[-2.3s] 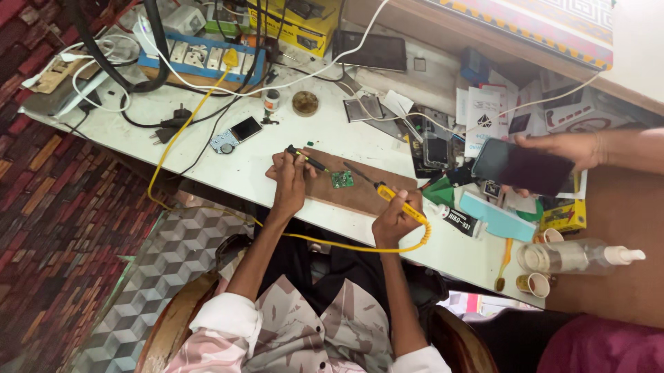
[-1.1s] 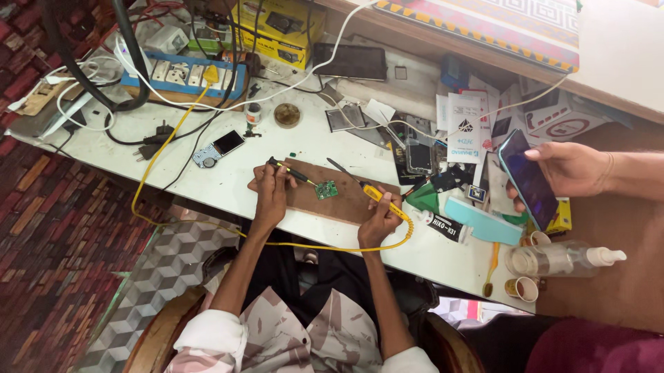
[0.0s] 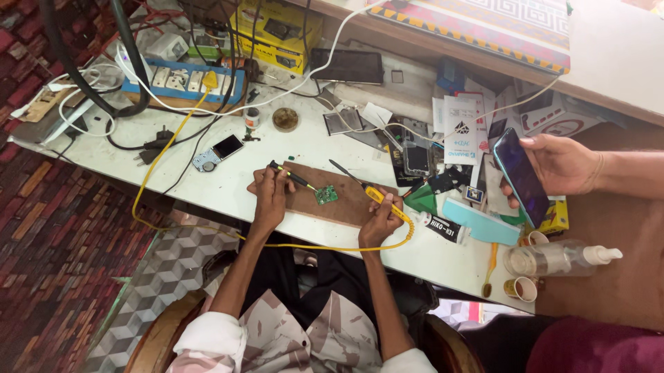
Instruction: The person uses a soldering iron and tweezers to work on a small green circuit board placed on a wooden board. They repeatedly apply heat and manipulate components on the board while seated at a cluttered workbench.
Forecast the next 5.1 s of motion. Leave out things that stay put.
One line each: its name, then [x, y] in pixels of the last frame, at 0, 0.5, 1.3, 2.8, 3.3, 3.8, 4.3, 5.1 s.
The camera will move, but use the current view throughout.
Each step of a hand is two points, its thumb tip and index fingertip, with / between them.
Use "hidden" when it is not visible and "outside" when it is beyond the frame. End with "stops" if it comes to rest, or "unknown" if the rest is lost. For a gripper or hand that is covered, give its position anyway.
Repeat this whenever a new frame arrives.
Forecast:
yellow soldering iron: [376, 195] [373, 195] [374, 194] [387, 208] [388, 205] [400, 213] [399, 209] [393, 209]
black and yellow precision screwdriver: [293, 175] [292, 176] [293, 174] [292, 181] [302, 178] [297, 175] [301, 178] [306, 168]
left hand: [283, 169]/[290, 173] [283, 169]/[291, 173] [284, 169]/[291, 173] [286, 176]/[296, 179] [294, 176]/[301, 180] [290, 171]/[294, 173] [293, 175]/[300, 175] [301, 168]/[306, 169]
right hand: [391, 194]/[379, 191] [389, 195]/[379, 191] [389, 195]/[379, 192] [411, 212]/[398, 208] [409, 210]/[398, 206] [424, 212]/[412, 214] [422, 205]/[406, 210] [419, 204]/[398, 208]

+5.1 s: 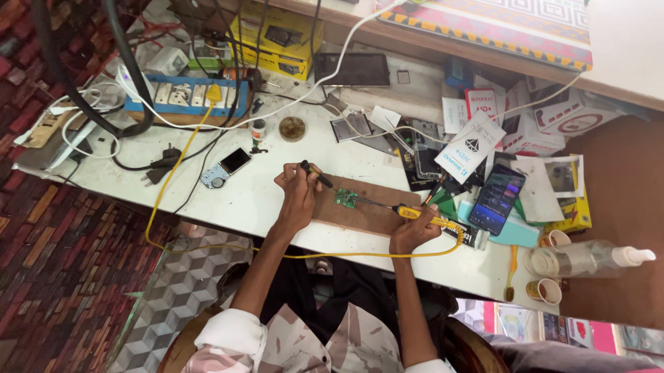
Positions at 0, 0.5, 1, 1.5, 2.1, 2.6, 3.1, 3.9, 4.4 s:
black and yellow precision screwdriver: [317, 175] [320, 181] [316, 176] [343, 174] [339, 171] [343, 176] [339, 175] stops
left hand: [313, 175]/[318, 176] [310, 180]/[319, 179] [313, 171]/[321, 174] [341, 172]/[341, 169] [341, 169]/[339, 164] [340, 174]/[339, 173] stops
right hand: [437, 207]/[415, 212] [438, 205]/[417, 209] [440, 208]/[418, 213] [441, 209]/[419, 214] [443, 210]/[420, 215] [443, 210]/[417, 215] [440, 206]/[417, 212] [435, 202]/[416, 208] [424, 197]/[408, 210]

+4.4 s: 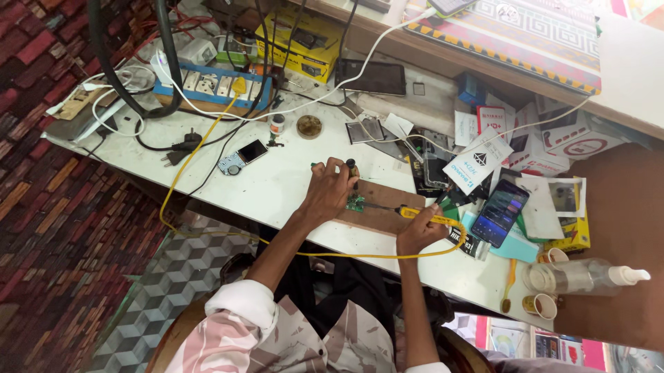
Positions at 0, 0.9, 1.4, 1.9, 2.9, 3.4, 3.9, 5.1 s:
yellow soldering iron: [410, 212] [387, 183] [390, 190] [394, 190] [397, 199] [404, 209] [400, 213] [406, 238]
right hand: [433, 204]/[417, 215] [367, 186]/[381, 184] [374, 191]/[388, 184] [376, 183]/[393, 191] [378, 189]/[398, 204] [409, 191]/[411, 214] [403, 202]/[414, 227] [410, 235]/[405, 237]

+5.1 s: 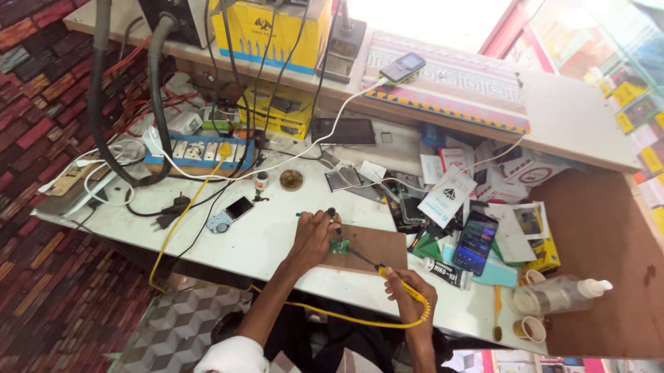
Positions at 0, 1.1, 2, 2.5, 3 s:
yellow soldering iron: [389, 276] [402, 246] [402, 251] [394, 255] [375, 274]
right hand: [392, 272]/[389, 275] [429, 237]/[410, 246] [423, 245]/[408, 248] [415, 244]/[399, 254] [371, 271]/[373, 262]

